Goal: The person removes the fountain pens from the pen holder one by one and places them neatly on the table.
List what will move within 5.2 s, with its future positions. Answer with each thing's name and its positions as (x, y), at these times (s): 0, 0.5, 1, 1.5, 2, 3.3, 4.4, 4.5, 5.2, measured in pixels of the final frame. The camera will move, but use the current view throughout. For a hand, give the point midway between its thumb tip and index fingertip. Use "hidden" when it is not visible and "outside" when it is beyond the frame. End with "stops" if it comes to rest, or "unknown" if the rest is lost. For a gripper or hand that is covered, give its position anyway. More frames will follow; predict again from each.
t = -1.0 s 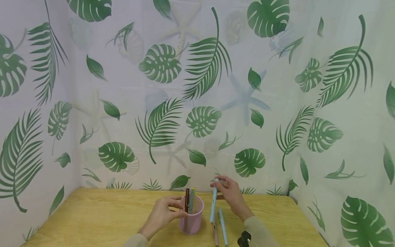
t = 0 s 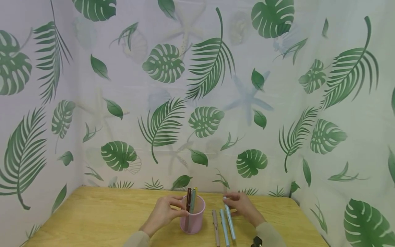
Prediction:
light blue fountain pen: (230, 219) (234, 226) stops
right hand: (227, 192) (231, 200) (232, 202) (231, 203) (230, 203) (224, 195) (203, 186) stops

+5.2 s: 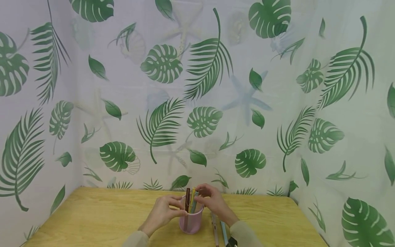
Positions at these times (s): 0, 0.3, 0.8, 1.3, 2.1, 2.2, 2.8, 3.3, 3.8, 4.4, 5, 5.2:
gray-green fountain pen: (194, 207) (194, 207) (194, 207) (196, 202) (200, 195) (201, 194) (207, 189) (214, 193) (226, 203) (236, 215) (239, 220) (239, 222)
right hand: (201, 187) (201, 188) (200, 190) (204, 183) (211, 173) (211, 172) (218, 169) (221, 170) (228, 178) (234, 190) (236, 195) (237, 198)

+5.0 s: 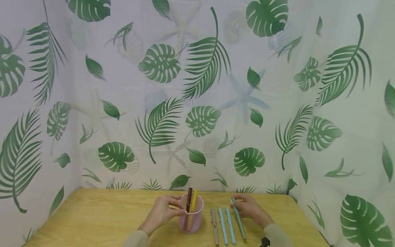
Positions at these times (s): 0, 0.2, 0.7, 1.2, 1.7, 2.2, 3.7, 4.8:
right hand: (236, 194) (236, 197) (238, 201) (237, 203) (238, 203) (238, 203) (226, 194) (210, 190)

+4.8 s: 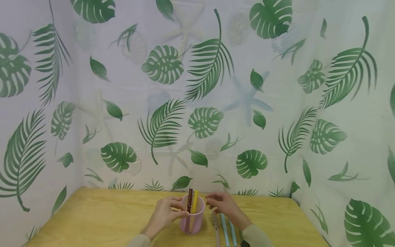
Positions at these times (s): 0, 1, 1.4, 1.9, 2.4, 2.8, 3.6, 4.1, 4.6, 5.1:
yellow fountain pen: (194, 207) (194, 207) (194, 207) (194, 206) (196, 206) (198, 203) (202, 198) (201, 196) (203, 193) (209, 188)
right hand: (212, 192) (204, 185) (202, 185) (201, 187) (203, 185) (203, 183) (209, 177) (209, 176) (212, 173) (219, 168)

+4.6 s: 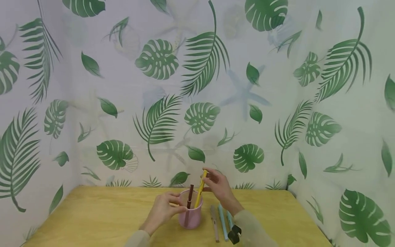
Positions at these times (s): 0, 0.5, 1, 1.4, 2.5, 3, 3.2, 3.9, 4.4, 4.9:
yellow fountain pen: (201, 189) (207, 183) (214, 188) (220, 195) (231, 202) (234, 204) (236, 206) (241, 210) (246, 216) (247, 218)
right hand: (209, 169) (216, 164) (221, 167) (225, 173) (232, 179) (235, 181) (237, 183) (241, 188) (244, 192) (245, 195)

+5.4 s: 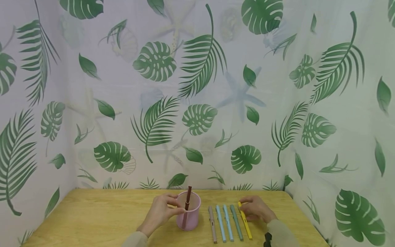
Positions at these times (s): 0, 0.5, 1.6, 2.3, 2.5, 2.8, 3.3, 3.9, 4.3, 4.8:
right hand: (243, 199) (242, 200) (242, 200) (243, 200) (243, 199) (242, 196) (236, 193) (229, 191) (225, 190) (218, 190)

